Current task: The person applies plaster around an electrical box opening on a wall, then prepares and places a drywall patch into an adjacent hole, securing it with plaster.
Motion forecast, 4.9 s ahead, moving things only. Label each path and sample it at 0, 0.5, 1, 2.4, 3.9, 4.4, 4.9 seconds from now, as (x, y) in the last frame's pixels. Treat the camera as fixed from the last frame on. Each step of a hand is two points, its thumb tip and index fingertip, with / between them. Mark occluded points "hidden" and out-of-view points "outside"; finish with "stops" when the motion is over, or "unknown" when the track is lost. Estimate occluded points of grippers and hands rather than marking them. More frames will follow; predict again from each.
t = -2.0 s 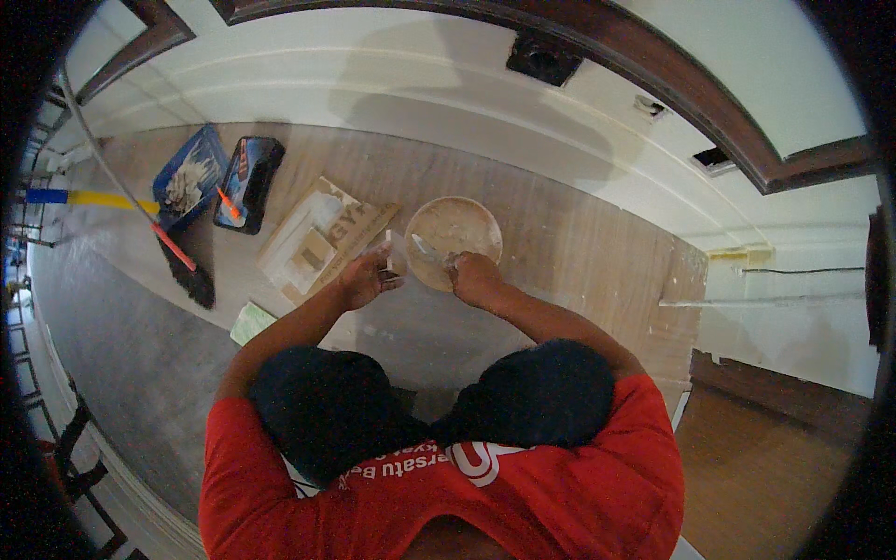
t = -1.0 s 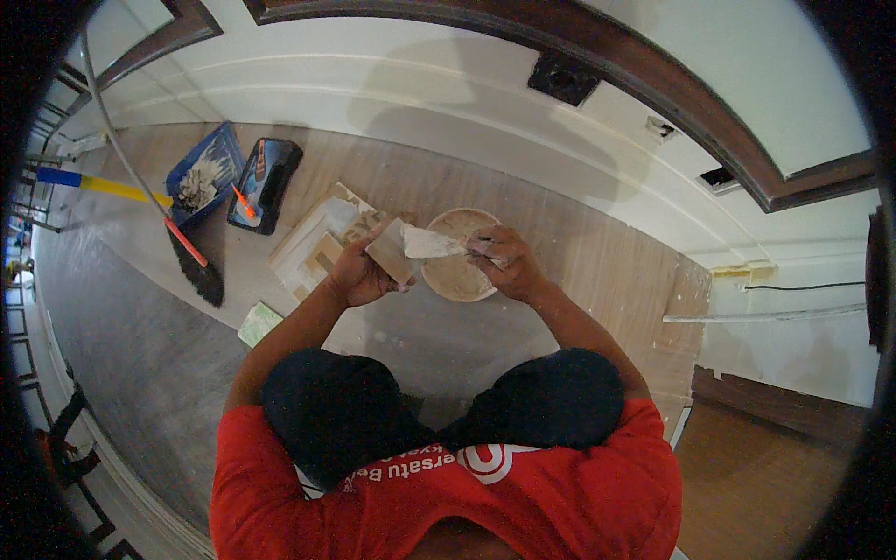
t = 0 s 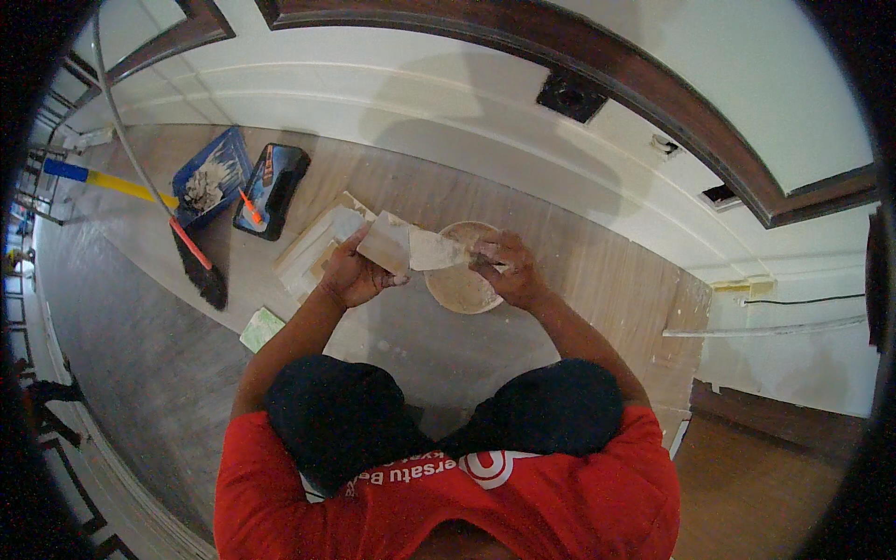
square drywall patch: (386, 244) (379, 242) (370, 236) (381, 234) (370, 249) (369, 247) (385, 251)
plaster-covered putty knife: (451, 253) (467, 236) (469, 263) (449, 249) (433, 262) (456, 257) (486, 263)
left hand: (364, 222)/(397, 226) (351, 223)/(387, 221) (335, 224)/(378, 216) (349, 244)/(356, 248) (330, 241)/(378, 228) (327, 240)/(370, 222) (344, 252)/(383, 227)
right hand: (474, 267)/(473, 248) (490, 256)/(489, 239) (487, 281)/(488, 273) (467, 279)/(465, 253) (457, 280)/(452, 259) (479, 275)/(476, 255) (497, 277)/(501, 272)

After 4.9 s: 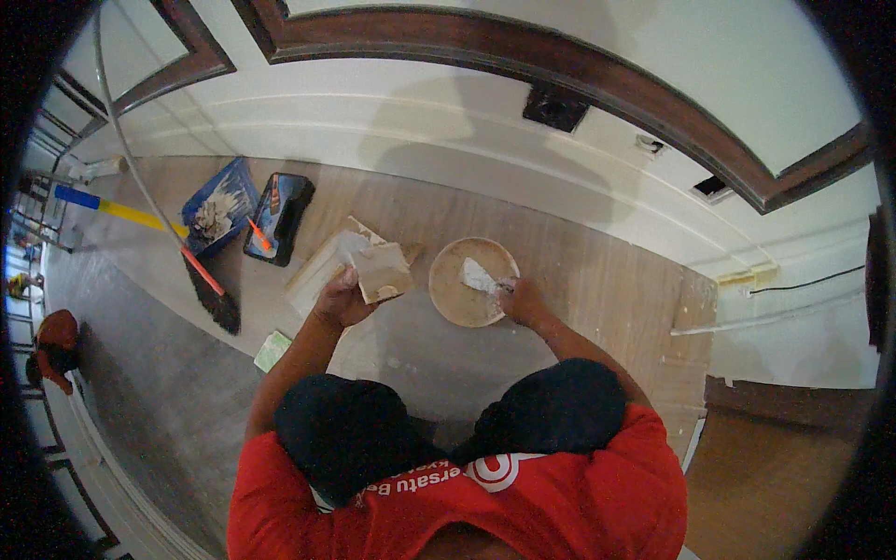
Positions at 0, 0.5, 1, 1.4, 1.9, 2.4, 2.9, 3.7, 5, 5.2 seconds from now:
square drywall patch: (382, 273) (371, 270) (386, 262) (380, 255) (371, 244) (497, 200) (632, 203) (699, 208) (690, 187) (689, 187)
plaster-covered putty knife: (484, 280) (456, 293) (460, 262) (428, 275) (460, 274) (503, 294) stops
left hand: (344, 275)/(380, 251) (346, 271)/(372, 254) (369, 272)/(375, 247) (375, 269)/(372, 244) (362, 258)/(362, 228) (470, 214)/(490, 175) (623, 210)/(612, 192) (582, 277)/(565, 243) (479, 258)/(454, 201) (482, 265)/(457, 205)
right hand: (494, 292)/(498, 286) (467, 304)/(471, 296) (483, 286)/(480, 274) (457, 296)/(450, 279) (486, 296)/(480, 280) (505, 277)/(512, 264) (615, 211)/(657, 215) (679, 206)/(710, 219) (676, 182)/(703, 189) (676, 182)/(702, 187)

